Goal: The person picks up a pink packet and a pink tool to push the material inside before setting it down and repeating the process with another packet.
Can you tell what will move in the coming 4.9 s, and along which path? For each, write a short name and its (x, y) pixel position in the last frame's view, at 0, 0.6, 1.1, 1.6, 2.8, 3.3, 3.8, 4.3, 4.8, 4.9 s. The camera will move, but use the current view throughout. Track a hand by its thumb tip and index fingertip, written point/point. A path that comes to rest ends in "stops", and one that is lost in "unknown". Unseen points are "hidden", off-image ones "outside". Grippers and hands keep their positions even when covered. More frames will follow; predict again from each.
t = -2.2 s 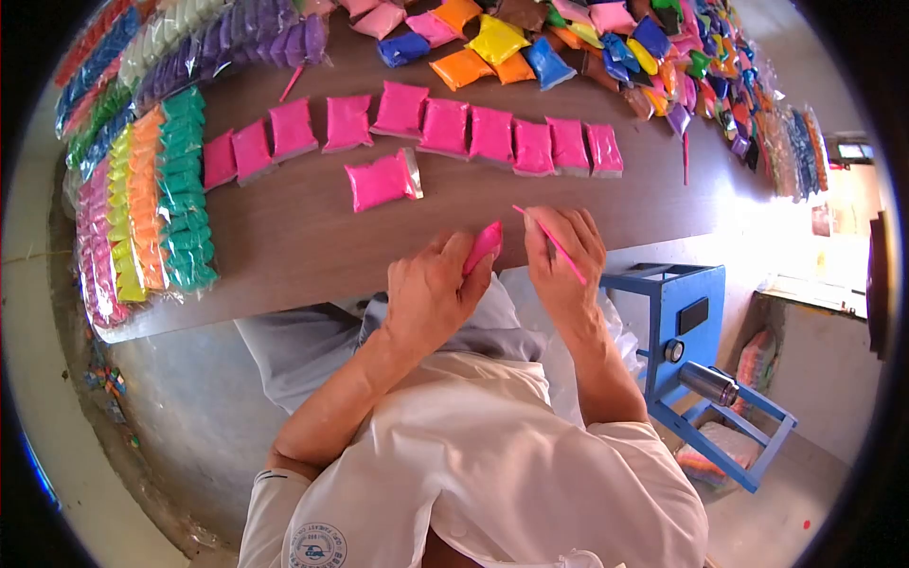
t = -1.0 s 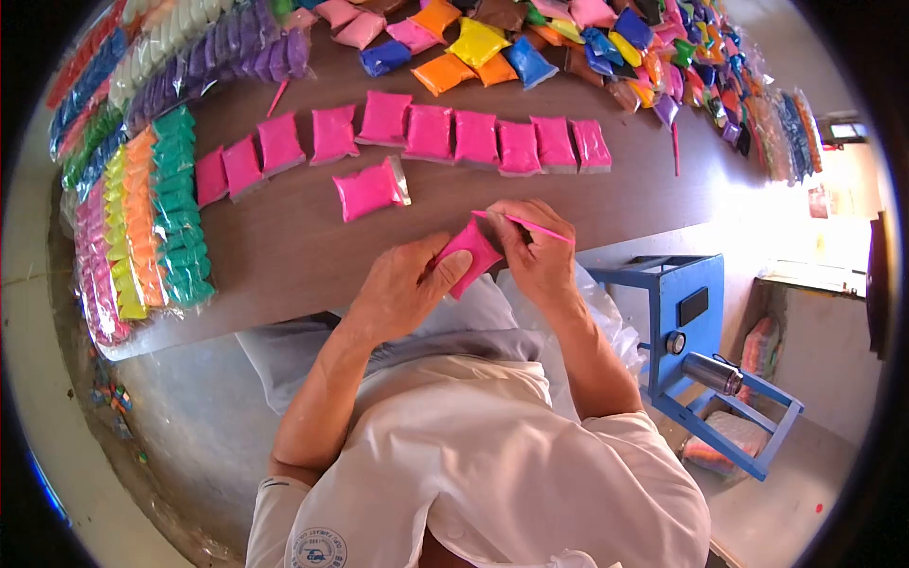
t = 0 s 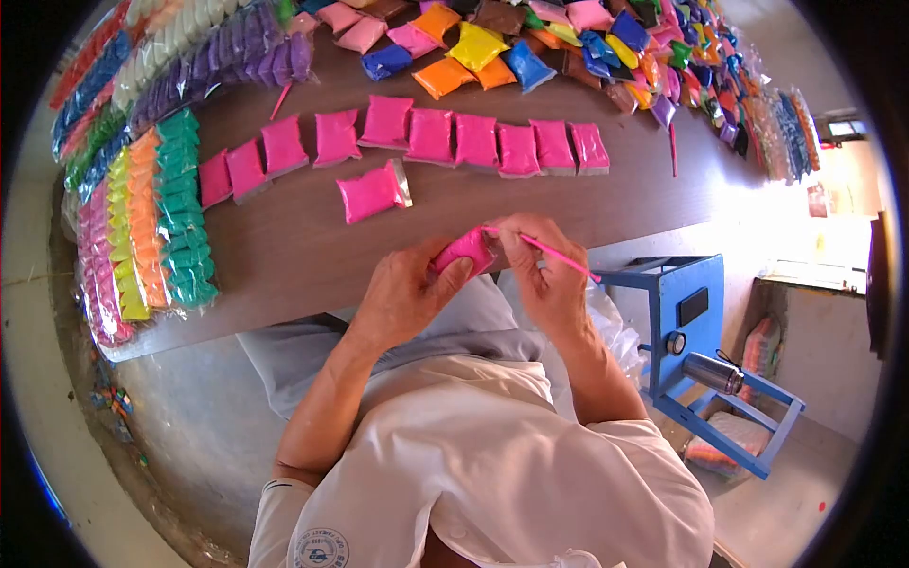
pink clay packet: (466, 256) (470, 254) (473, 258) (483, 264) (485, 269) (472, 274) (466, 265) (466, 274) (472, 272) (475, 274)
pink plastic sculpting tool: (547, 250) (523, 251) (548, 252) (529, 291) (555, 245) (536, 287) (535, 256) (533, 254) (530, 271) (530, 284)
left hand: (469, 265)/(458, 256) (469, 267)/(461, 258) (473, 268)/(462, 263) (475, 283)/(471, 264) (477, 289)/(472, 270) (479, 282)/(465, 273) (475, 272)/(459, 257) (469, 275)/(464, 259) stops
right hand: (505, 232)/(507, 222) (495, 233)/(499, 225) (517, 234)/(521, 231) (500, 263)/(505, 260) (520, 241)/(523, 232) (497, 271)/(490, 260) (510, 250)/(490, 242) (498, 250)/(495, 243) (488, 271)/(485, 269) (486, 285)/(482, 280)

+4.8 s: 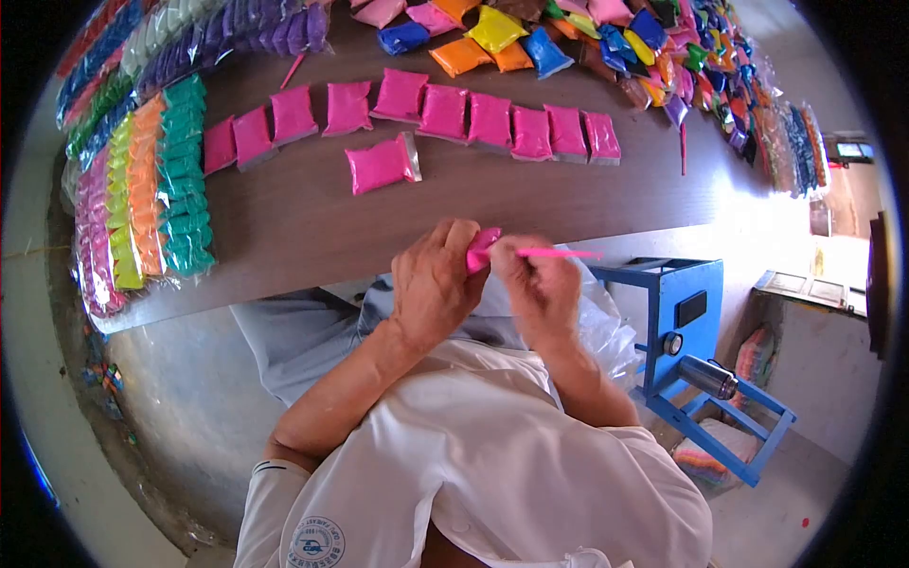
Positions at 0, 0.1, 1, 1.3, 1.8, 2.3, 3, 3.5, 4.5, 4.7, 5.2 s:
pink plastic sculpting tool: (540, 253) (540, 265) (546, 270) (545, 260) (553, 268) (547, 259) (554, 249) (566, 288) (543, 266) (542, 294) (529, 305)
right hand: (497, 249)/(494, 248) (496, 263)/(491, 259) (500, 274)/(497, 272) (499, 263)/(499, 258) (502, 269)/(501, 265) (501, 260)/(504, 252) (505, 272)/(507, 262) (517, 277)/(527, 265) (516, 234)/(529, 241) (510, 259)/(523, 265) (493, 265)/(506, 272)

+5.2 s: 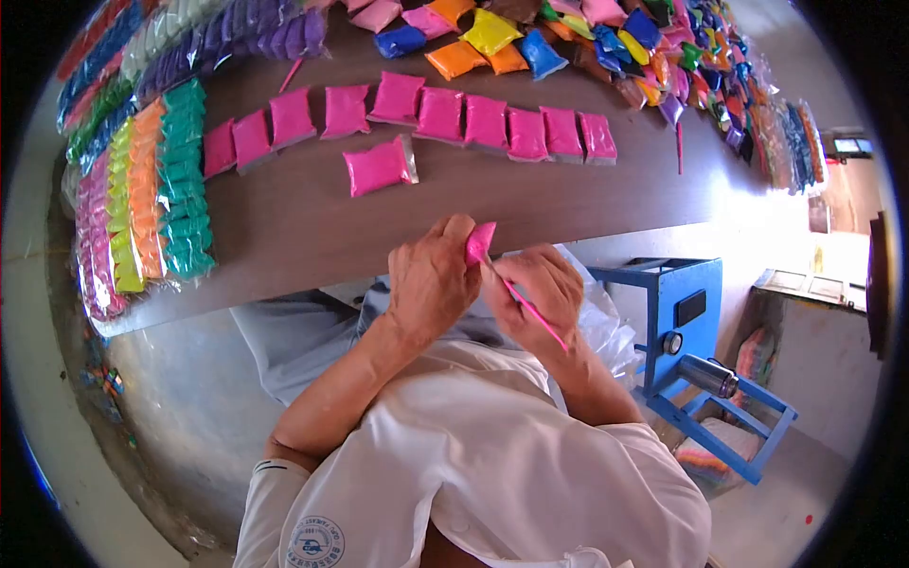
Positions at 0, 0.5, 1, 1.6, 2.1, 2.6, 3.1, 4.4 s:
pink plastic sculpting tool: (525, 304) (539, 273) (556, 249) (506, 296) (514, 306) (523, 283) (546, 275) (541, 268)
right hand: (489, 265)/(503, 271) (500, 241)/(511, 241) (517, 230)/(525, 235) (465, 275)/(478, 282) (472, 280)/(488, 286) (489, 270)/(499, 270) (499, 279)/(505, 270) (498, 284)/(505, 282)

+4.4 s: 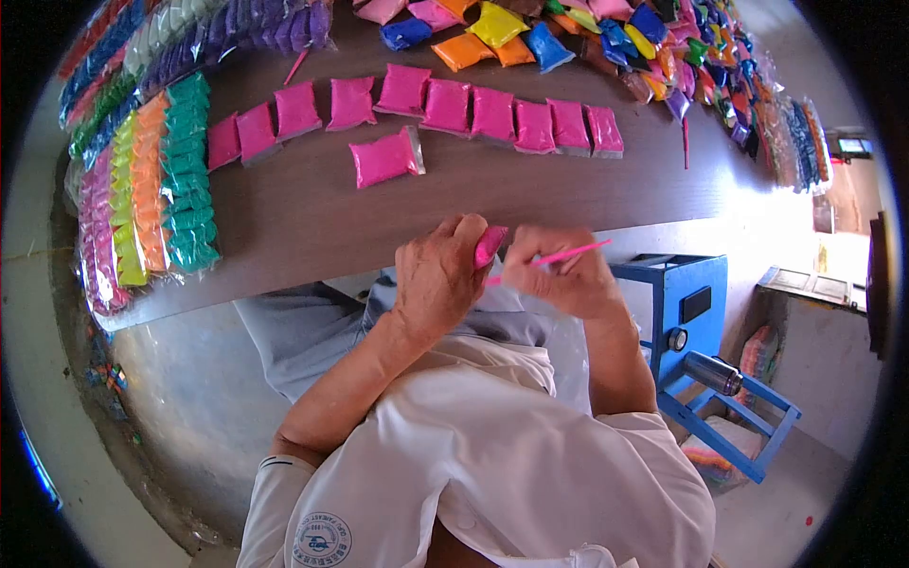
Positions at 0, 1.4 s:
pink plastic sculpting tool: (550, 260) (548, 309)

